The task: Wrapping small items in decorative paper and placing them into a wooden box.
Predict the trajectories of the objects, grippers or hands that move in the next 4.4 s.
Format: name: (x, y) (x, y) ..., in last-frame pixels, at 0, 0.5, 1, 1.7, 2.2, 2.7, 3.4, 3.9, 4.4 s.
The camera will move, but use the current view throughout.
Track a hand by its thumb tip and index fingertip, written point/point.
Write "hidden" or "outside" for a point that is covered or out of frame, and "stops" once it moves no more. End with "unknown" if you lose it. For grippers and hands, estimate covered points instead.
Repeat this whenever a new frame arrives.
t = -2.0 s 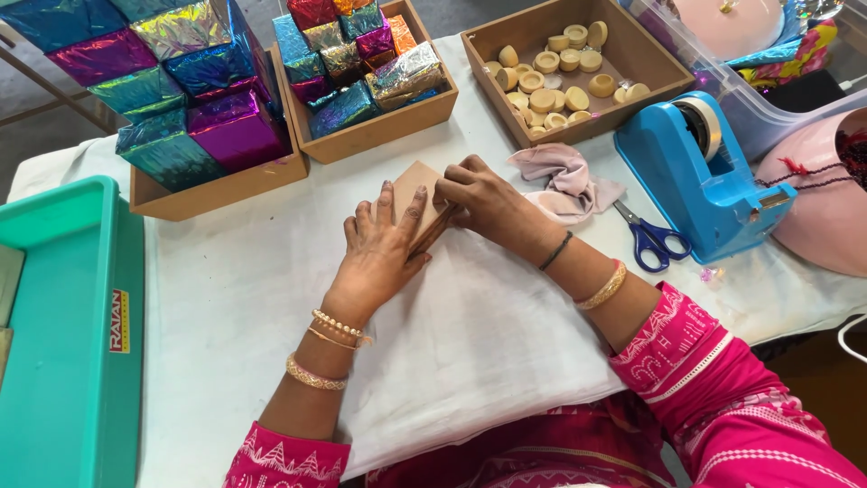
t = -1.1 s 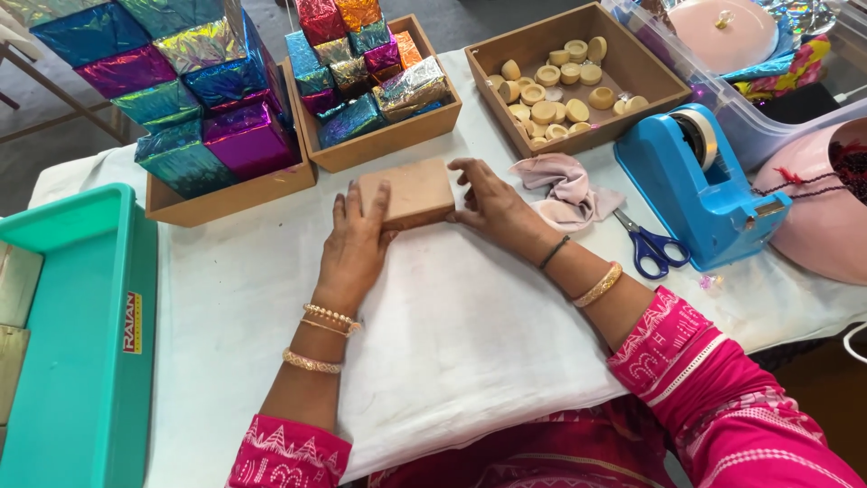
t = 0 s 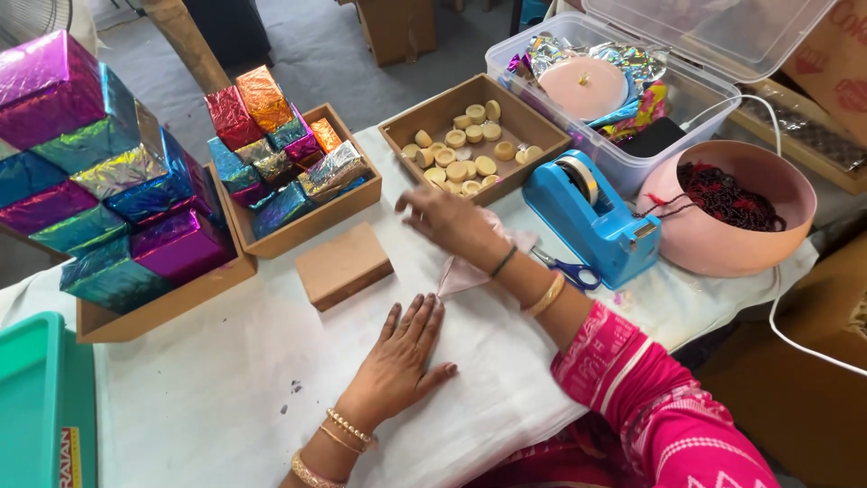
round pink lid with knob: (584, 88) (564, 82) (567, 80) (566, 76) (607, 32) (613, 17) (594, 87) (611, 97) (611, 97)
blue and silver foil sheet: (616, 92) (616, 92) (616, 92) (616, 92) (616, 92) (588, 74) (561, 96) (548, 104) (534, 67)
purple and silver foil sheet: (523, 66) (523, 66) (523, 66) (523, 66) (523, 66) (523, 66) hidden hidden (559, 115)
left hand: (456, 364)/(437, 303) (460, 384)/(471, 333) (446, 361)/(459, 331) (543, 106)/(553, 65) (551, 83)/(548, 76) (554, 92)/(565, 81) (534, 131)/(542, 124) (522, 147)/(524, 140) (540, 100)/(529, 98)
right hand: (403, 227)/(401, 216) (552, 57)/(554, 43) (570, 73)/(571, 68) (578, 65)/(569, 61) (619, 27)/(620, 12) (631, 14)/outside (598, 81)/(584, 78) (549, 76)/(557, 79) (543, 95)/(555, 98)

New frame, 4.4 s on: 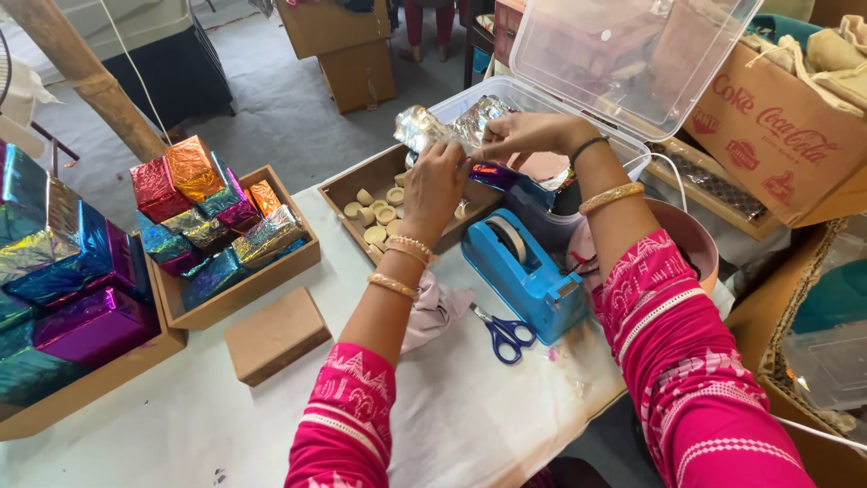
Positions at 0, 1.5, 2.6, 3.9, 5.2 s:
round pink lid with knob: (542, 164) hidden hidden (521, 120) (554, 145)
blue and silver foil sheet: (461, 131) (503, 124) (526, 118) (508, 141) (514, 163)
purple and silver foil sheet: (490, 174) (474, 149) (458, 109) (455, 113) (492, 102)
left hand: (470, 161)/(460, 159) (462, 165)/(465, 148) (497, 190)/(497, 181) (478, 185)/(490, 162) (479, 188)/(472, 180)
right hand: (475, 155)/(489, 156) (508, 94)/(505, 89) (557, 94)/(547, 95) (530, 106)/(527, 100) (526, 82)/(529, 76)

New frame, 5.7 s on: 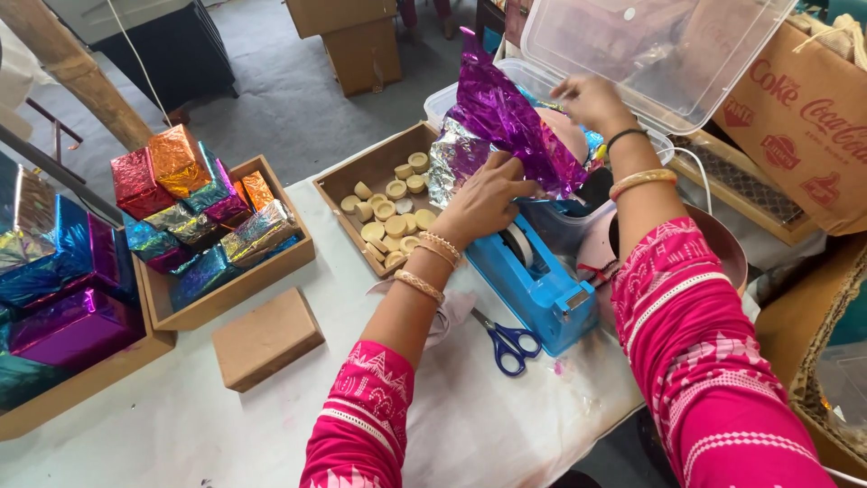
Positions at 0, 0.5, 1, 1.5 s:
purple and silver foil sheet: (504, 119) (508, 116) (505, 100) (528, 102)
left hand: (514, 210)/(539, 189) (556, 198)/(555, 176) (569, 188)/(537, 151) (533, 192)/(550, 179)
right hand: (557, 94)/(551, 89) (532, 126)/(536, 107) (537, 125)/(534, 116) (593, 56)/(580, 64)

